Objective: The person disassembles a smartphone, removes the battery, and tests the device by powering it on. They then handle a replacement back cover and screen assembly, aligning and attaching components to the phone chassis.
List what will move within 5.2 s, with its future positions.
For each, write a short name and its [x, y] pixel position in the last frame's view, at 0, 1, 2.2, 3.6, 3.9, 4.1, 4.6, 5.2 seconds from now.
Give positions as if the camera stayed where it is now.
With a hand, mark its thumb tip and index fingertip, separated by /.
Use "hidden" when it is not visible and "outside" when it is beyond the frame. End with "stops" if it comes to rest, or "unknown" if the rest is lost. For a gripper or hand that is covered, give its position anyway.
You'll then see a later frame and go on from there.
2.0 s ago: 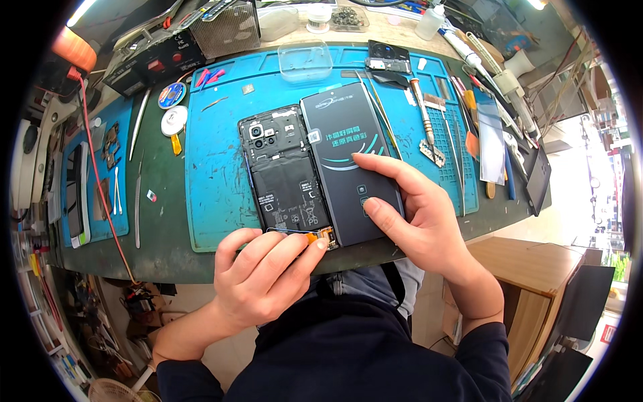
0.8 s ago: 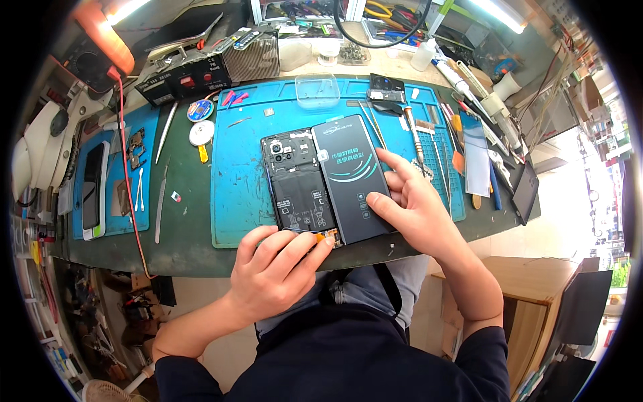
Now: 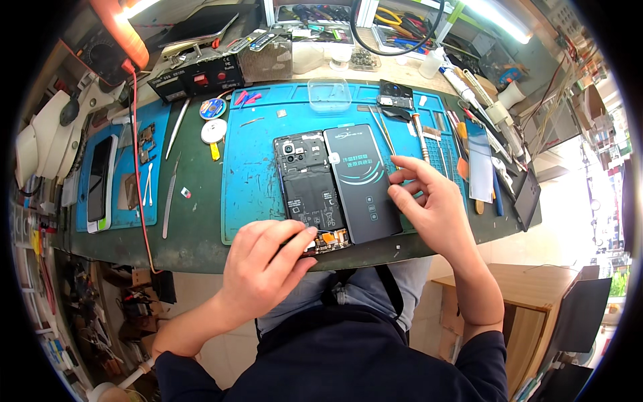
black replacement screen with teal print: [363, 184] [357, 175] [364, 160] stops
left hand: [306, 262]/[310, 232] [293, 219]/[276, 196] [296, 230]/[276, 207] [289, 227]/[273, 204] stops
right hand: [394, 192]/[394, 162] [348, 208]/[351, 166] [322, 230]/[314, 197] [323, 223]/[314, 191] stops

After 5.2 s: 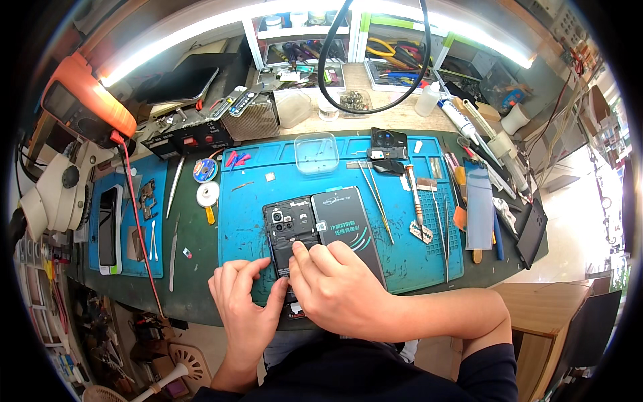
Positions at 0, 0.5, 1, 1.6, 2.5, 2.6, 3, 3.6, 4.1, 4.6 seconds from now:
metal tweezers: [377, 198] [377, 198] [370, 179] [434, 153] [419, 155] stops
left hand: [283, 283]/[267, 265] [282, 281]/[262, 262] [227, 277]/[232, 262] [231, 163]/[227, 159] [216, 183]/[208, 143] [219, 183]/[210, 144] [221, 184]/[232, 176] [201, 175]/[218, 147] [216, 168]/[204, 129] [218, 169]/[207, 131]
right hand: [311, 287]/[301, 256] [311, 275]/[303, 251] [375, 196]/[376, 176] [437, 165]/[439, 156] [384, 335]/[390, 333] [380, 326]/[382, 324] [413, 175]/[404, 166] [393, 181]/[387, 173] [387, 184]/[383, 177] [386, 184]/[383, 176]

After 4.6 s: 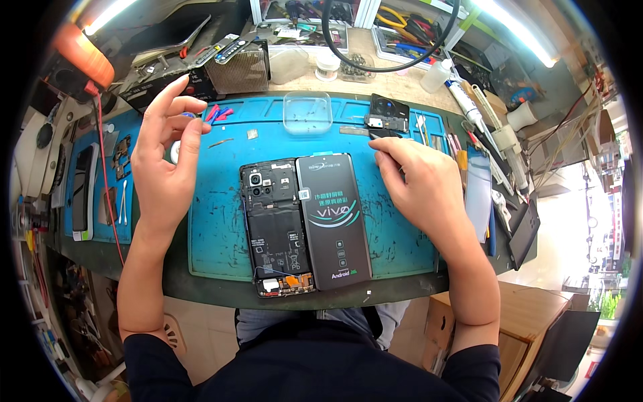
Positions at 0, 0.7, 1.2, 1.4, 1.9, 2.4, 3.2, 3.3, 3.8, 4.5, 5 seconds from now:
left hand: [194, 122]/[186, 79] [197, 127]/[191, 82] [198, 126]/[198, 88] [201, 126]/[204, 101] [205, 129]/[210, 102] [206, 127]/[211, 101] [208, 126]/[212, 98] [208, 127]/[212, 99] [216, 126]/[222, 101] [223, 133]/[224, 92] [99, 197]/[72, 192]

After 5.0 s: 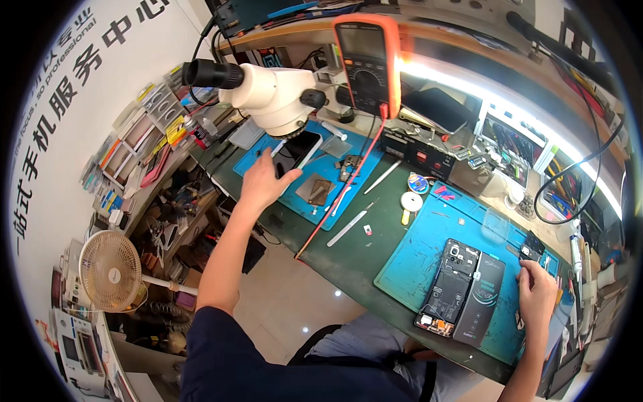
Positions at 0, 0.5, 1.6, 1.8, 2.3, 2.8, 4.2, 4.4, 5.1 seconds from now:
black smartphone: [293, 152] [246, 141] [265, 139] [267, 146] [270, 145] [267, 152] stops
white and green tin box: [307, 158] [307, 158] [307, 158] [307, 158] [307, 158] [284, 197] [353, 266] [358, 261] [354, 265]
left hand: [299, 173]/[270, 148] [257, 159]/[231, 138] [267, 139]/[251, 131] [271, 138]/[258, 136] [280, 158]/[258, 139] [277, 227]/[263, 189] [318, 242]/[332, 239] [313, 230]/[332, 238] [311, 275]/[314, 232]
right hand: [526, 271]/[525, 264] [525, 270]/[524, 264] [520, 272]/[521, 268] [521, 271]/[521, 267] [521, 272]/[520, 269] [496, 306]/[491, 291] [349, 312]/[374, 288] [366, 320]/[385, 290] [375, 277]/[390, 275]

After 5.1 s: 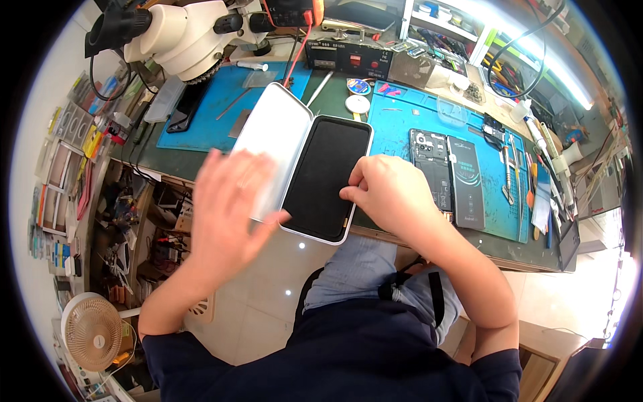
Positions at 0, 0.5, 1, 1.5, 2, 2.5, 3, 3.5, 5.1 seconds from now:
white and green tin box: [323, 180] [325, 182] [325, 182] [325, 182] [325, 182] [325, 182] [325, 182] [331, 174] [217, 120]
black foam sheet: [325, 179] [316, 161] [312, 144] [311, 145] [322, 175] [334, 173] [329, 175] hidden hidden
copper-backed screen panel: hidden [328, 184] [328, 184] [321, 175] [372, 173] [448, 166] [456, 167] [460, 160] [443, 112]
left hand: [278, 213]/[265, 157] [280, 201]/[302, 169] [284, 192]/[292, 150] [287, 195]/[287, 151] [292, 210]/[301, 177] [342, 238]/[328, 181] [254, 207]/[208, 174] [348, 245]/[324, 187] [417, 113]/[419, 113]
right hand: [347, 193]/[361, 186] [343, 152]/[350, 158] [352, 183]/[345, 199] [343, 174]/[337, 190] [391, 173]/[392, 190] [468, 167]/[461, 177] [469, 169]/[463, 181] [474, 165]/[465, 174] [445, 137]/[432, 129]

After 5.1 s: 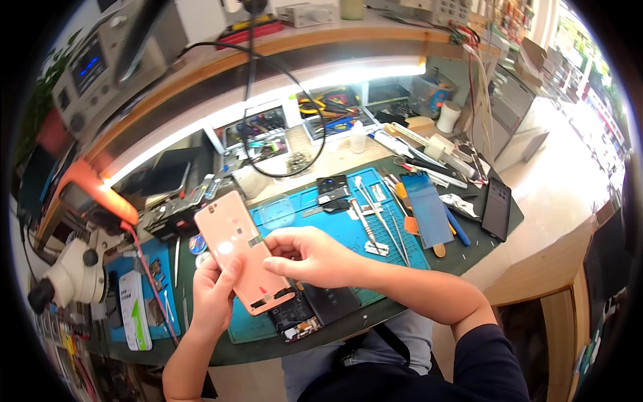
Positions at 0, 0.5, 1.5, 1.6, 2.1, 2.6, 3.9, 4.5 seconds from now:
copper-backed screen panel: [243, 253] [257, 260] [248, 253] [249, 251] [235, 362] [183, 395] [247, 253] [259, 257]
blue translucent protective film: [426, 209] [426, 209] [424, 198] [429, 200] [259, 294] [119, 314] stops
left hand: [233, 260]/[242, 250] [239, 271]/[245, 256] [232, 264]/[240, 249] [233, 261]/[242, 245] [225, 376]/[228, 353] outside/[176, 391] [232, 263]/[233, 242] [243, 271]/[243, 249]
right hand: [265, 265]/[257, 259] [275, 270]/[275, 266] [413, 210]/[433, 183] [426, 223]/[444, 198] [307, 277]/[309, 268] [153, 313]/[157, 315] [293, 221]/[286, 225] [281, 262]/[277, 253]

